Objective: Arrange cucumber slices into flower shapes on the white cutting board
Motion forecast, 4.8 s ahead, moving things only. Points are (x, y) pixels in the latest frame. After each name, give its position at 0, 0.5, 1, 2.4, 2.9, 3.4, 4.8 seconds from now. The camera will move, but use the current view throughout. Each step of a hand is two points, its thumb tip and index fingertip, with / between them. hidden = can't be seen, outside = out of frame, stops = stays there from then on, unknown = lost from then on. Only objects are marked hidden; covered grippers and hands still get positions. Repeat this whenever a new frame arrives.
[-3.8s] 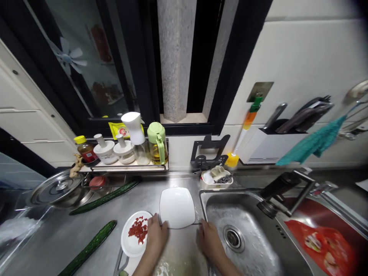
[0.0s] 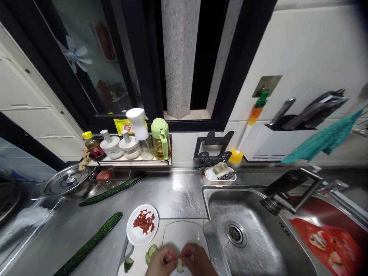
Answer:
cucumber half slice: (179, 263) (182, 260) (183, 239) (181, 227) stops
cucumber half slice: (181, 267) (185, 265) (187, 251) (185, 238) stops
left hand: (178, 259)/(175, 260) (181, 249)/(181, 258) (180, 237)/(182, 237) (173, 242)/(183, 229) (174, 241)/(184, 229) (171, 242)/(183, 228) (147, 254)/(153, 243)
right hand: (185, 259)/(181, 260) (189, 262)/(185, 262) (191, 248)/(189, 249) (193, 255)/(183, 242) (193, 254)/(185, 242) (192, 253)/(185, 242) (181, 262)/(174, 255)

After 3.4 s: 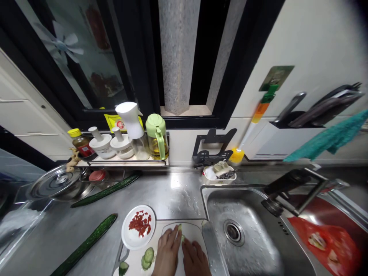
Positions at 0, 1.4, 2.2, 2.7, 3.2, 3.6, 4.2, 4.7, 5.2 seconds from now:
cucumber half slice: hidden hidden (145, 258) (146, 257) (149, 262) (167, 255) (180, 256) (179, 246) (178, 237)
cucumber half slice: hidden hidden hidden hidden (152, 261) (169, 255) (184, 255) (184, 241) (184, 232)
left hand: (169, 244)/(181, 230) (143, 257)/(150, 244) (143, 255)/(146, 249) (143, 255)/(146, 248) (148, 260)/(151, 259) (166, 251)/(166, 257) (179, 250)/(179, 249) (179, 243)/(174, 244) (177, 235)/(175, 236)
right hand: (190, 255)/(183, 244) (178, 265)/(171, 258) (147, 253)/(148, 253) (149, 254)/(149, 256) (155, 261)/(154, 259) (170, 255)/(169, 255) (182, 255)/(184, 253) (185, 245)/(186, 248) (188, 231)/(183, 234)

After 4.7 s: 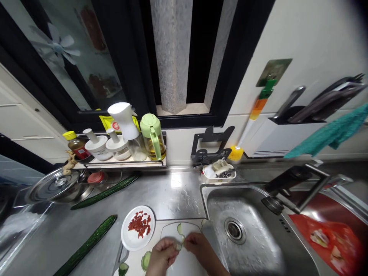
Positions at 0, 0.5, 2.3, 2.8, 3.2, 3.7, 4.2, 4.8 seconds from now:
cucumber half slice: (178, 246) (178, 237) stops
cucumber half slice: (183, 242) (184, 232) stops
cucumber half slice: hidden hidden hidden hidden (149, 258) (162, 266) (173, 263) (180, 261)
left hand: (179, 243)/(173, 244) (177, 235)/(175, 236) (154, 247)/(154, 247) (144, 257)/(146, 250) (144, 257)/(145, 262) (160, 262)/(161, 263) (172, 251)/(173, 260) (180, 257)/(177, 259)
right hand: (185, 245)/(185, 248) (188, 231)/(183, 233) (191, 233)/(188, 237) (190, 258)/(186, 263) unknown

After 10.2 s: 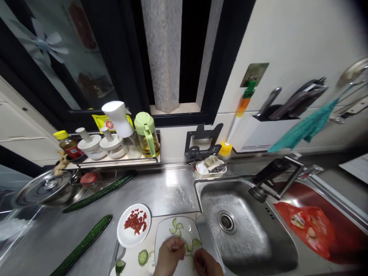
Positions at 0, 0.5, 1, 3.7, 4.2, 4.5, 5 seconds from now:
thin cucumber slice: hidden hidden hidden (145, 255) (145, 254) (145, 254) (164, 264)
left hand: (185, 248)/(182, 248) (185, 241)/(191, 242) (186, 239)/(190, 240) (138, 252)/(141, 258) (137, 254)/(141, 258) (143, 255)/(140, 262) (165, 259)/(163, 264)

